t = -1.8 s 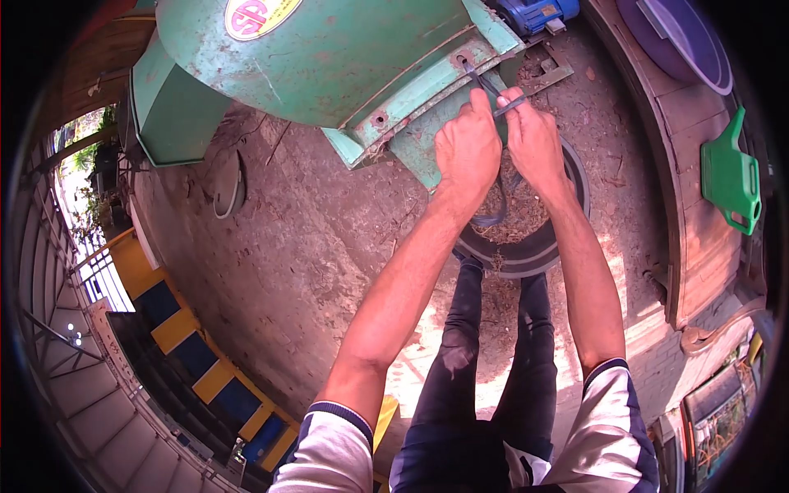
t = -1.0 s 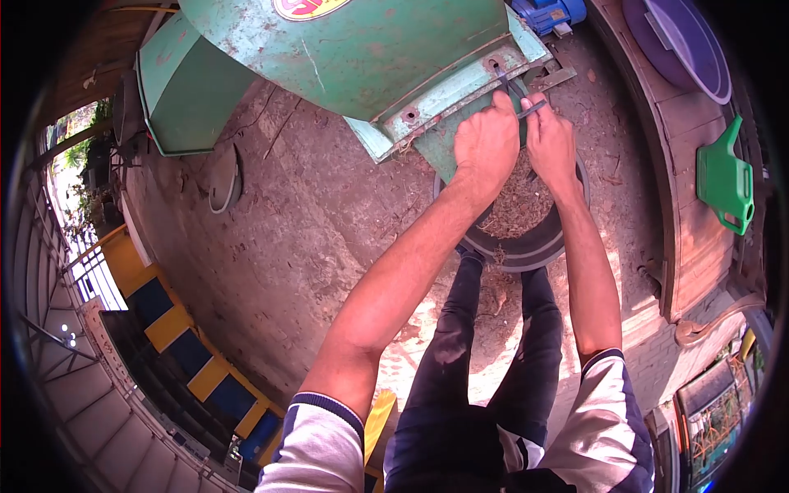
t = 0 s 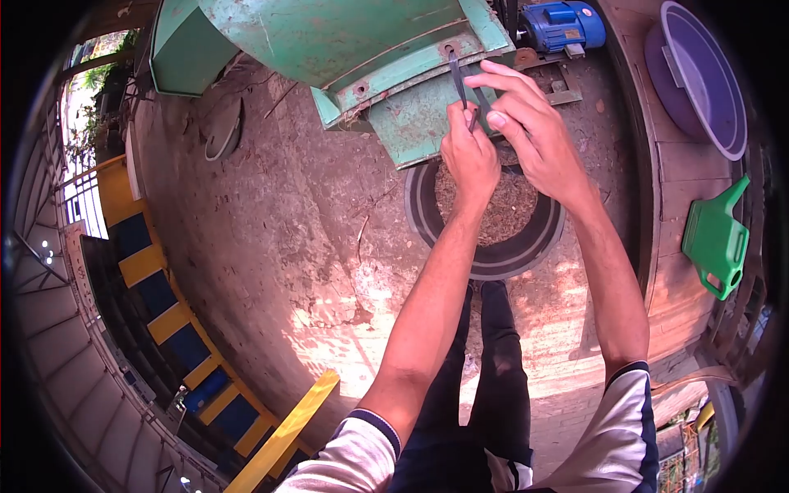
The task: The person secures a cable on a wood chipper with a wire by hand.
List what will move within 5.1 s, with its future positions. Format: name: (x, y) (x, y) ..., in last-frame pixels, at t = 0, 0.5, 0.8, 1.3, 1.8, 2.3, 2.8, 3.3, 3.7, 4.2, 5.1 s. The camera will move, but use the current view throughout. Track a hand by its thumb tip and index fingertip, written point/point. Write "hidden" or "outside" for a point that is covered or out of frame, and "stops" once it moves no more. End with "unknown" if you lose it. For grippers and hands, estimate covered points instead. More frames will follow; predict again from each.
dark gray rubber tie strip: (465, 99) (462, 78) (462, 64) (457, 70) (468, 70) (465, 68) (466, 69) (451, 72) (449, 85) (445, 83) (440, 85)
left hand: (472, 112)/(471, 107) (477, 120)/(465, 109) (476, 121)/(467, 110) (472, 123)/(462, 113) (484, 119)/(465, 111) (486, 120)/(467, 108) (503, 124)/(477, 116) (475, 127)/(469, 121) (447, 139)/(442, 136) (467, 139)/(459, 139) (450, 153)/(447, 152)
right hand: (492, 114)/(496, 118) (481, 53)/(471, 75) (492, 61)/(485, 48) (467, 79)/(462, 63) (496, 70)/(491, 58) (491, 68)/(487, 58) (489, 65)/(490, 63) (481, 68)/(480, 68) (480, 71)/(476, 71) (476, 72)/(477, 70) (464, 81)/(462, 72)

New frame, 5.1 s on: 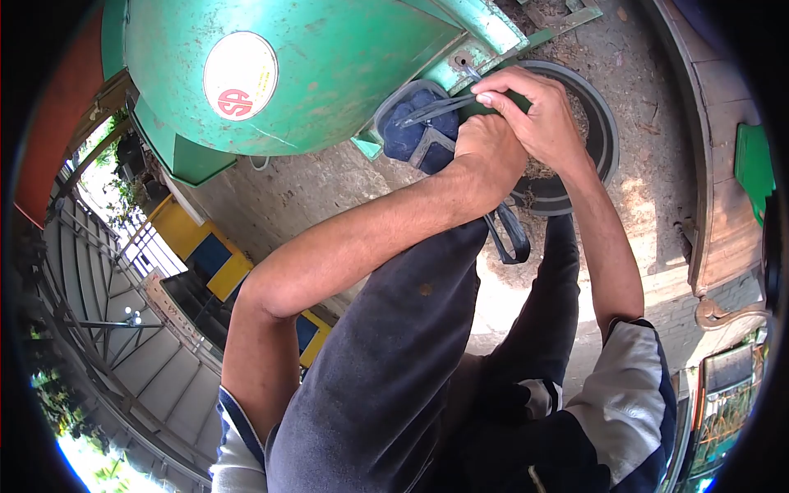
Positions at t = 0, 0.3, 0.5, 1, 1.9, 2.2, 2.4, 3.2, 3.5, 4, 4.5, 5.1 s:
dark gray rubber tie strip: (464, 100) (463, 93) (467, 88) (475, 84) (464, 74) (485, 72) (515, 92) (497, 81) (475, 72) (456, 86) (479, 76) (504, 73)
left hand: (493, 161)/(491, 157) (494, 163)/(493, 154) (494, 168)/(493, 161) (492, 164)/(490, 160) (490, 128)/(495, 111) (494, 142)/(493, 133) (504, 130)/(500, 119) (477, 135)/(471, 112) (509, 113)/(492, 102) (505, 110)/(500, 110) (506, 115)/(489, 105) (511, 97)/(504, 96)
right hand: (487, 99)/(482, 88) (480, 96)/(488, 77) (485, 94)/(500, 82) (484, 96)/(485, 103) (459, 14)/outside outside outside (510, 95)/(528, 101) (490, 67)/(491, 90) (467, 64)/(466, 77) (481, 54)/(488, 79) (468, 88)/(477, 103)

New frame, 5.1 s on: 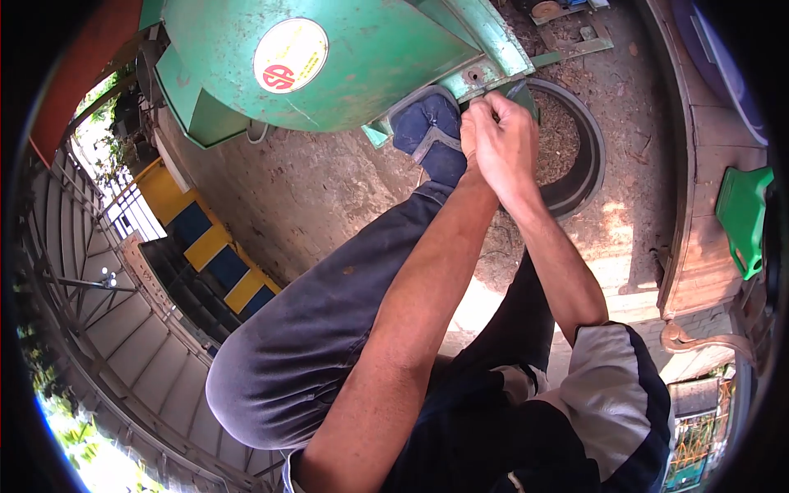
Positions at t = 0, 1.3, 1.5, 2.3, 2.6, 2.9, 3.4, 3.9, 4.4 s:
dark gray rubber tie strip: (508, 91) (493, 89) (486, 95) (487, 93) (491, 98) (486, 99) (490, 106) stops
left hand: (510, 111)/(504, 109) (499, 104)/(492, 105) (499, 109)/(493, 102) (494, 109)/(509, 123) (494, 112)/(507, 123) (493, 113)/(506, 122) (497, 117)/(501, 114) (473, 111)/(498, 106) (472, 99)/(493, 103)
right hand: (476, 101)/(481, 114) (522, 79)/(516, 96) (523, 53)/(488, 50) (517, 89)/(509, 85) (515, 89)/(511, 87) (504, 107)/(497, 98) (498, 117)/(502, 111) (494, 110)/(502, 107) (502, 110)/(503, 103)

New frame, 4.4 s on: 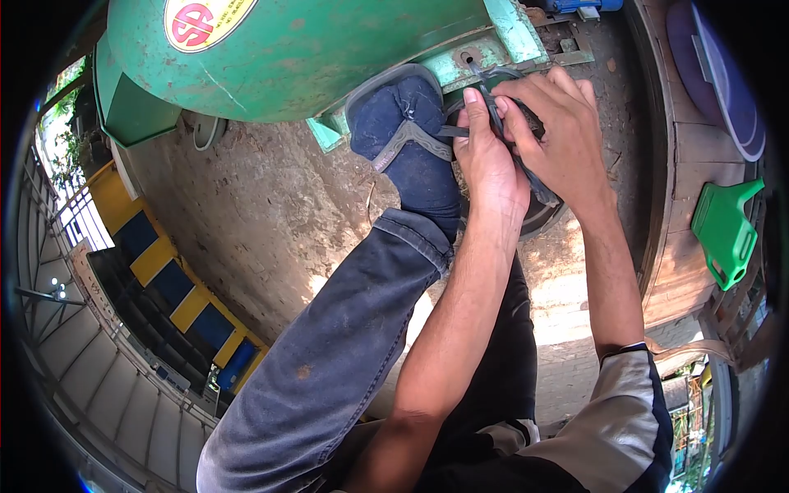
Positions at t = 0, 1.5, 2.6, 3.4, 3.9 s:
dark gray rubber tie strip: (489, 101) (489, 107) outside (531, 70) (530, 42)
left hand: (463, 90)/(489, 97) (499, 101)/(488, 84) (494, 117)/(465, 114) (485, 83)/(488, 76) (481, 84)/(488, 81)
right hand: (506, 105)/(507, 96) (440, 14)/(456, 53) outside/(479, 13) (646, 78)/(586, 10) unknown

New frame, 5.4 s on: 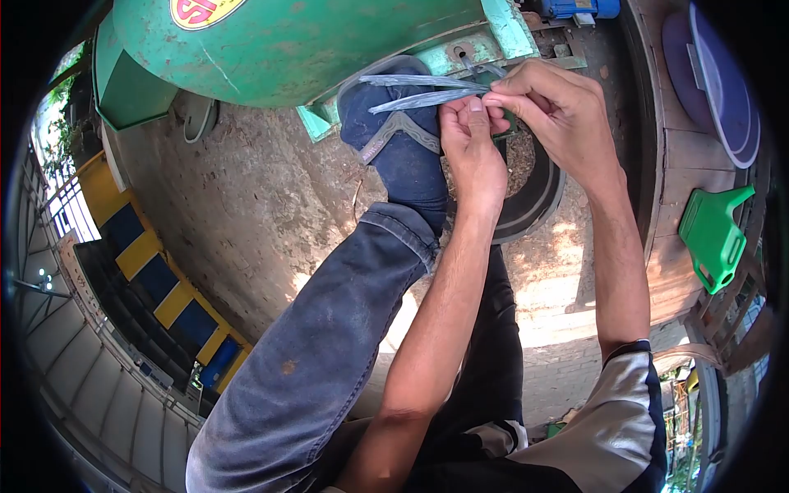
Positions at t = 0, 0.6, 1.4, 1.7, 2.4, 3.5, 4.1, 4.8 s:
left hand: (471, 96)/(483, 94) (465, 92)/(469, 81) (461, 84)/(463, 86) (467, 85)/(468, 81) (471, 88)/(478, 80) (488, 85)/(463, 62) (482, 87)/(471, 68) (487, 82)/(489, 75)
right hand: (500, 95)/(503, 88) (498, 106)/(497, 89) (503, 114)/(494, 92) (507, 113)/(497, 92) (490, 93)/(500, 64) (493, 92)/(494, 54) (490, 96)/(488, 80) (480, 87)/(506, 54)

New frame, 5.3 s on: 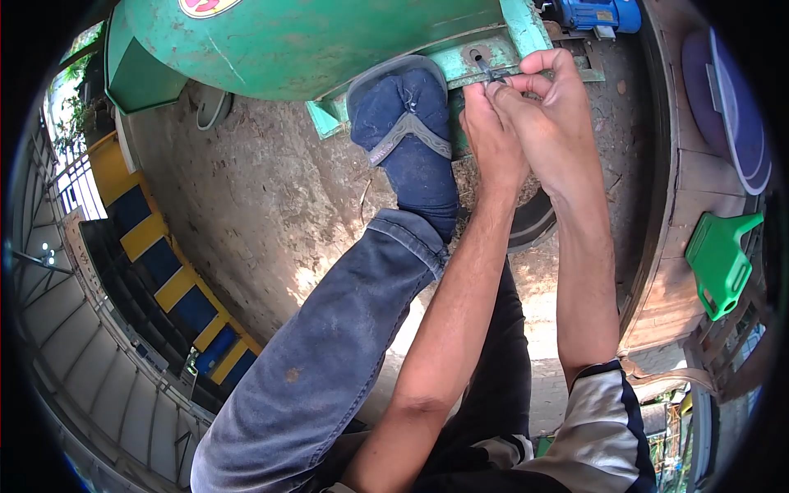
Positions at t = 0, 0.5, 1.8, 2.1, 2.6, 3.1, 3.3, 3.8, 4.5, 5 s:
dark gray rubber tie strip: (493, 75) (496, 81) (494, 81) (497, 83) (495, 82) (492, 84) (492, 93) (494, 78) (493, 89) (486, 79)
left hand: (506, 82)/(501, 76) (507, 80)/(501, 76) (495, 88)/(495, 80) (500, 95)/(498, 85) (504, 83)/(501, 86) (493, 103)/(475, 94) (505, 118)/(479, 112) (496, 108)/(493, 108) (499, 101)/(515, 109) (496, 91)/(516, 123)
right hand: (499, 88)/(522, 69) (506, 97)/(520, 73) (534, 77)/(529, 70) (540, 82)/(530, 76) (509, 94)/(513, 64) (485, 49)/(494, 31) (484, 46)/(508, 34) (478, 33)/(502, 11) (473, 63)/(495, 1) (473, 41)/(482, 0)

